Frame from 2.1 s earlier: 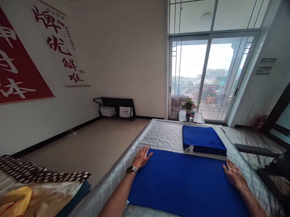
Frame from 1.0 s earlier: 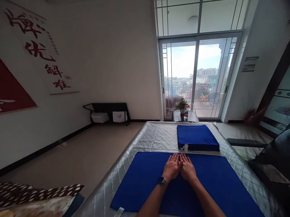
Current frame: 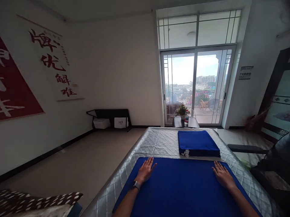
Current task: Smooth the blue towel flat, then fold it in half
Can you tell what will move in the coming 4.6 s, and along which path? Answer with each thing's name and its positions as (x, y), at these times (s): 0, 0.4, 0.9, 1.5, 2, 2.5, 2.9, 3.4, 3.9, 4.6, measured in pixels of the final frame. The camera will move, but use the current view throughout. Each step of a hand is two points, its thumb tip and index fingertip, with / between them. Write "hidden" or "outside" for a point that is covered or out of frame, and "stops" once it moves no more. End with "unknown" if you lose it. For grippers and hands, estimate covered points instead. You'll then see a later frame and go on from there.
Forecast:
right hand: (214, 171)/(214, 164) (220, 172)/(221, 165) (221, 171)/(223, 164) (191, 175)/(191, 166) (179, 181)/(179, 170) (181, 179)/(184, 169) (210, 182)/(213, 172) (233, 188)/(235, 178) (222, 187)/(221, 174) (178, 194)/(181, 181)

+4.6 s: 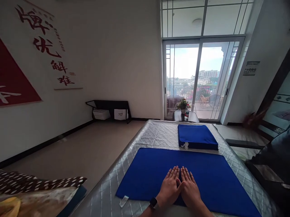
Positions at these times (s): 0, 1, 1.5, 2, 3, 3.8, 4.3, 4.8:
left hand: (183, 183)/(182, 169) (144, 181)/(141, 170) unknown
right hand: (177, 181)/(179, 170) (218, 192)/(217, 181) (235, 199)/(229, 187) (235, 199)/(229, 188) unknown

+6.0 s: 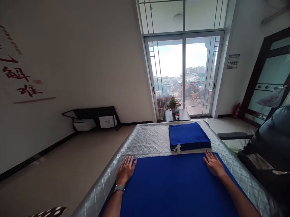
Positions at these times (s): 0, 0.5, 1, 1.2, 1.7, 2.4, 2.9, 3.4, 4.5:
left hand: (135, 162)/(133, 157) (136, 162)/(134, 157) (163, 160)/(162, 153) (175, 161)/(174, 155) stops
right hand: (204, 160)/(205, 153) (212, 159)/(214, 152) (182, 160)/(183, 152) (173, 163)/(172, 156) (172, 163)/(172, 155) (172, 163)/(172, 155) (172, 163)/(172, 155) (172, 164)/(172, 155) (208, 160)/(208, 154)

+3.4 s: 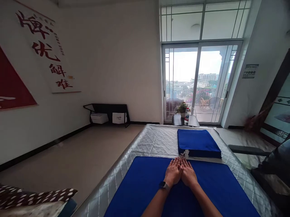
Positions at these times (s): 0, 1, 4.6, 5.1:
right hand: (180, 168)/(180, 160) (218, 172)/(217, 165) unknown

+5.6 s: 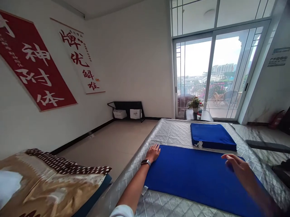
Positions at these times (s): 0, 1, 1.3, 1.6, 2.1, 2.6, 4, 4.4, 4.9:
left hand: (160, 149)/(162, 145) (183, 154)/(182, 147) stops
right hand: (222, 158)/(218, 156) (194, 158)/(194, 151) stops

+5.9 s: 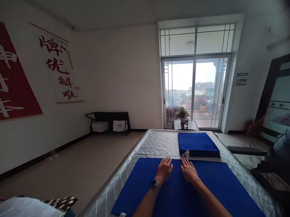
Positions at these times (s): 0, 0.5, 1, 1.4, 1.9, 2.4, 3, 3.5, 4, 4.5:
left hand: (173, 165)/(174, 158) (184, 166)/(182, 161) (185, 167)/(182, 161) (183, 167)/(181, 160) (161, 163)/(159, 158) (143, 164)/(140, 158) stops
right hand: (182, 167)/(182, 160) (183, 169)/(181, 161) (183, 170)/(180, 162) (183, 168)/(182, 161) (207, 168)/(208, 162) (225, 173)/(225, 165) stops

